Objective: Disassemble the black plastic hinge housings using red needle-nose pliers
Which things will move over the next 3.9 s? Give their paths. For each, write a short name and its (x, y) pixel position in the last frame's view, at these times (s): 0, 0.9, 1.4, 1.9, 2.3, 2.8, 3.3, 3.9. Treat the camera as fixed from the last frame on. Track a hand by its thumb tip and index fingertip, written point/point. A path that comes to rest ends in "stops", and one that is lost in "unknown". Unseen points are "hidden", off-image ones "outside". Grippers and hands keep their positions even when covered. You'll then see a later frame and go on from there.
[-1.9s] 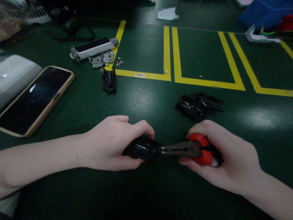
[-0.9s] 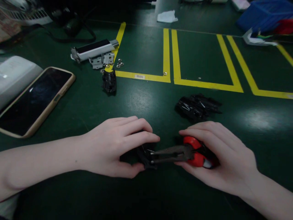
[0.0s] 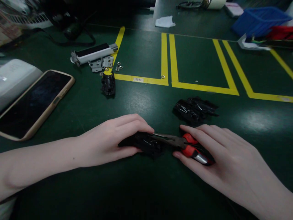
red needle-nose pliers: (184, 144) (183, 159) (185, 151) (190, 144) (196, 127) (194, 138) (182, 152) (186, 152)
black plastic hinge housing: (147, 145) (149, 142) (150, 136) (154, 126) (163, 109) (165, 105) stops
black plastic hinge housing: (108, 85) (108, 85) (108, 85) (108, 85) (108, 85) (110, 88) (125, 125) (131, 132)
left hand: (137, 146)/(155, 133) (139, 145)/(157, 126) (140, 142)/(153, 124) (139, 133)/(152, 115) (123, 97)/(124, 71) (122, 95)/(118, 70) (130, 134)/(148, 106) (133, 140)/(141, 127)
right hand: (181, 151)/(182, 130) (185, 160)/(180, 133) (191, 155)/(187, 129) (196, 147)/(195, 123) (200, 135)/(204, 110) (194, 142)/(198, 117) (180, 153)/(177, 130) (183, 151)/(181, 127)

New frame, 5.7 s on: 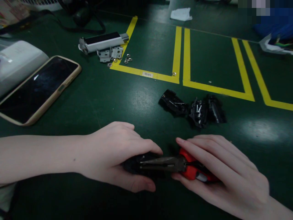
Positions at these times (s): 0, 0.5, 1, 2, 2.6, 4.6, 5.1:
red needle-nose pliers: (182, 164) (184, 165) (185, 164) (184, 162) (187, 162) (188, 169) (188, 169)
black plastic hinge housing: (142, 166) (144, 166) (145, 165) (146, 165) (143, 164) (138, 134) (137, 134)
left hand: (153, 189)/(159, 159) (153, 192)/(160, 157) (154, 192)/(159, 159) (151, 192)/(161, 156) (148, 189)/(160, 157) (142, 139)/(151, 126) (142, 140)/(151, 126)

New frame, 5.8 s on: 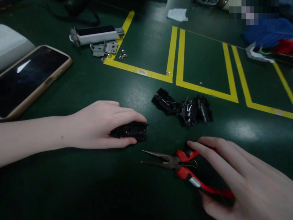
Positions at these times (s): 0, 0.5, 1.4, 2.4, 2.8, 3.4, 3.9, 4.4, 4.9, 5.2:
red needle-nose pliers: (177, 163) (173, 148) (173, 149) (167, 150) (169, 153) (168, 151) (170, 152) (170, 153) (172, 152) (174, 152)
black plastic hinge housing: (130, 131) (130, 131) (130, 138) (131, 142) (133, 143) (133, 143) (133, 144) (134, 145) (134, 150) (134, 150)
left hand: (133, 136)/(144, 123) (134, 137)/(145, 124) (133, 146)/(145, 130) (136, 154)/(143, 135) (138, 159)/(143, 137) (137, 156)/(145, 136) (139, 165)/(141, 138) (139, 165)/(141, 139) (138, 170)/(142, 141) (137, 174)/(141, 142)
right hand: (203, 181)/(189, 144) (180, 154)/(182, 125) (179, 153)/(184, 130) (170, 161)/(175, 136) (173, 162)/(177, 136) (170, 163)/(174, 138) (172, 163)/(174, 139) (171, 161)/(174, 139) (174, 161)/(175, 139) (175, 162)/(177, 139)

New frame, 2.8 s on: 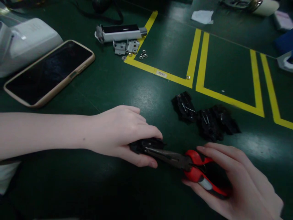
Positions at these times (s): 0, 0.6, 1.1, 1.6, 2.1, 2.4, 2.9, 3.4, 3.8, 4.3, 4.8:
red needle-nose pliers: (188, 163) (186, 161) (187, 162) (188, 164) (190, 163) (194, 164) (200, 164) (197, 165) (192, 163) (190, 164) (188, 164)
black plastic hinge housing: (147, 147) (148, 147) (148, 148) (148, 148) (149, 154) (149, 154) (150, 153) (149, 153) (149, 154) stops
left hand: (152, 164)/(158, 142) (151, 161)/(161, 141) (153, 171)/(156, 142) (153, 171)/(156, 144) (152, 176)/(158, 146) (152, 181)/(156, 147) (152, 180)/(162, 146) (151, 177)/(162, 147) (153, 177)/(163, 147) (153, 177)/(163, 147) (151, 182)/(162, 148)
right hand: (188, 172)/(196, 147) (185, 173)/(191, 147) (186, 173)/(191, 148) (186, 172)/(191, 149) (189, 172)/(192, 149) (192, 174)/(194, 149) (194, 174)/(199, 146) (194, 170)/(199, 143) (190, 168)/(194, 143) (189, 169)/(193, 145) (186, 173)/(192, 147)

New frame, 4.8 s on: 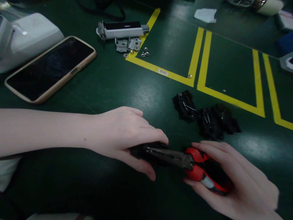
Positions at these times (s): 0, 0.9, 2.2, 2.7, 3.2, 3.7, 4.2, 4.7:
left hand: (151, 179)/(163, 146) (154, 171)/(159, 145) (152, 172)/(163, 144) (153, 172)/(161, 148) (154, 168)/(163, 146) (153, 171)/(162, 149) (151, 180)/(157, 151) (151, 172)/(160, 149)
right hand: (186, 171)/(193, 145) (190, 167)/(195, 147) (190, 168)/(194, 146) (186, 168)/(192, 146) stops

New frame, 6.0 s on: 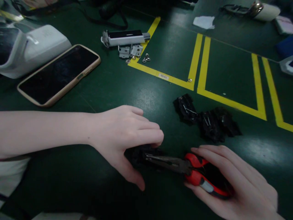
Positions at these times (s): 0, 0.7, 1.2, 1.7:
red needle-nose pliers: (188, 167) (188, 163) (193, 166) (192, 161)
black plastic hinge housing: (144, 157) (146, 143) (149, 141) (150, 139)
left hand: (143, 189)/(149, 147) (150, 175)/(169, 122) (151, 166)/(170, 122) (150, 155)/(181, 115)
right hand: (188, 174)/(190, 151) (191, 168)/(193, 148) (196, 170)/(199, 149) (194, 167)/(196, 146)

